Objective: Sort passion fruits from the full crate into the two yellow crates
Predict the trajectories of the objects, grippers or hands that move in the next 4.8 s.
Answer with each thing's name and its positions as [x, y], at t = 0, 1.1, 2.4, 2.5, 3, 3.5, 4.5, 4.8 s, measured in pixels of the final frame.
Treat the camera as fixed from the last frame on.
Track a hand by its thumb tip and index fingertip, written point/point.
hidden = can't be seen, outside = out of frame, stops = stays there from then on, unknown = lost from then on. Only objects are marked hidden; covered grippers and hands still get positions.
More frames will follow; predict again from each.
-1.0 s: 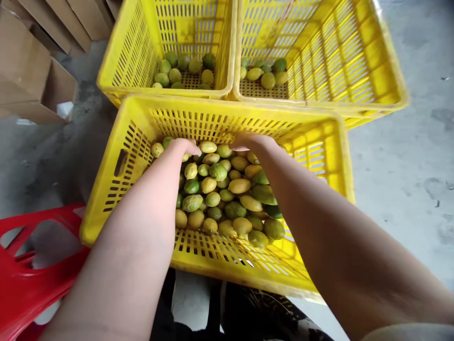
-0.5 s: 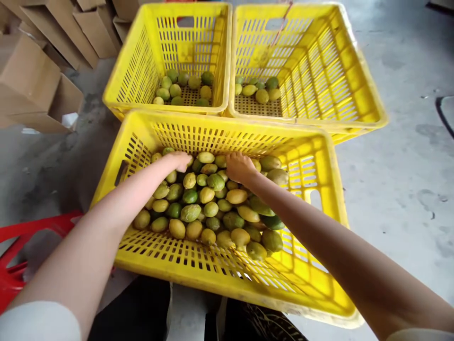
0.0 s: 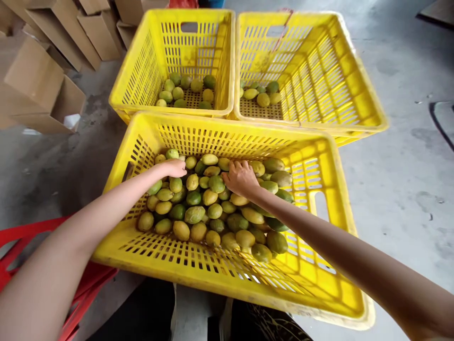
pale yellow-green fruit: hidden hidden hidden [197, 157] [212, 174] [203, 180] [203, 183] [199, 182]
dark green bumpy fruit: hidden hidden [190, 200] [204, 190] [240, 173] [243, 169] [240, 180] [240, 179]
left hand: [185, 174]/[182, 175] [203, 175]/[200, 161] unknown
right hand: [222, 174]/[229, 166] [175, 231]/[162, 226] [185, 213]/[184, 193] [200, 202]/[198, 182] [239, 166]/[234, 166] [248, 154]/[234, 161] [237, 164]/[234, 168] [240, 163]/[234, 169]

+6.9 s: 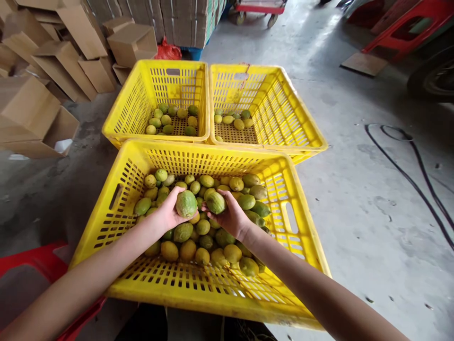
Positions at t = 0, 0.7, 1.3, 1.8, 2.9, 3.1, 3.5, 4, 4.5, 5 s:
pale yellow-green fruit: [187, 204] [185, 202] [183, 206] [192, 212] [187, 207] stops
left hand: [185, 189]/[187, 194] [188, 188]/[190, 192] [182, 191]/[187, 194] [198, 197]/[199, 201] [190, 193]/[188, 197] [188, 198]/[191, 202] [193, 198]/[193, 200] [193, 198]/[194, 203] [191, 198]/[195, 204] [195, 196]/[195, 199]
right hand: [216, 191]/[208, 196] [214, 193]/[211, 194] [213, 191]/[213, 191] [219, 194]/[211, 198] [218, 203]/[214, 196] [214, 203]/[211, 197] [214, 199]/[209, 195] [215, 198]/[211, 196] [205, 197]/[207, 198] [211, 189]/[206, 198]

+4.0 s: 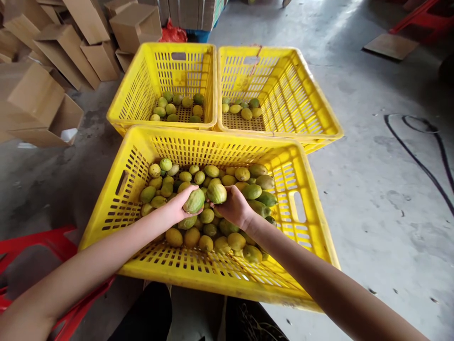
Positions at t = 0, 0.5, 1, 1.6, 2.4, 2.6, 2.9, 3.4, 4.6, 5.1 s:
right hand: [220, 187]/[217, 185] [211, 185]/[212, 186] [217, 178]/[211, 187] [214, 184]/[214, 187] [218, 183]/[218, 186] [215, 186]/[220, 186] [214, 185]/[215, 186] [214, 187]/[215, 186] [218, 188]/[217, 188] [223, 186]/[218, 189]

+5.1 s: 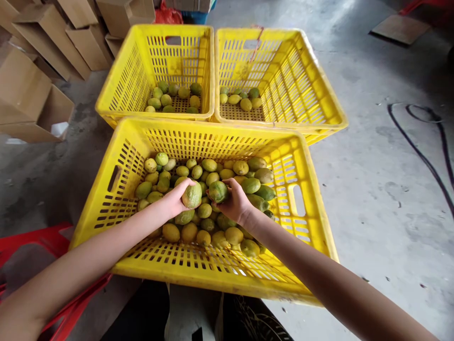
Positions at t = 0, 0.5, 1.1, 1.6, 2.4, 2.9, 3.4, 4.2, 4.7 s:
dark green bumpy fruit: [218, 191] [217, 192] [218, 193] [218, 194] [216, 194] [217, 194] [217, 196] [217, 197] [217, 201]
right hand: [221, 180]/[216, 183] [215, 179]/[213, 181] [217, 180]/[215, 186] [218, 181]/[216, 186] [214, 183]/[213, 184] [214, 181]/[212, 185] [214, 182]/[214, 184] [212, 183]/[212, 187] [211, 188]/[212, 191]

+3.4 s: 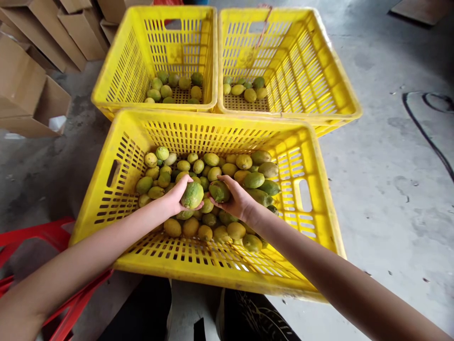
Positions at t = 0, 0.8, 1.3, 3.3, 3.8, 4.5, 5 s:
left hand: [193, 180]/[196, 186] [198, 179]/[197, 184] [191, 183]/[199, 187] [195, 180]/[198, 187] [195, 181]/[197, 189] [194, 180]/[195, 186] [204, 182]/[199, 185]

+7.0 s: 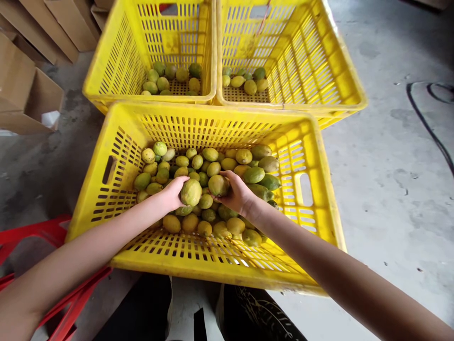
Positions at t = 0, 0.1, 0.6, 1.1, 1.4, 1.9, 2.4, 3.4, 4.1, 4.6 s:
pale yellow-green fruit: [191, 192] [190, 192] [188, 189] [188, 191] [188, 188] [189, 190] [188, 186] [164, 61] [179, 87] hidden
left hand: [189, 178]/[196, 182] [191, 174]/[196, 182] [193, 175]/[192, 179] [187, 179]/[194, 182] [199, 175]/[195, 178] [192, 177]/[195, 182] [195, 174]/[191, 175] [169, 50]/[163, 47] [189, 88]/[184, 80] [192, 108]/[178, 105]

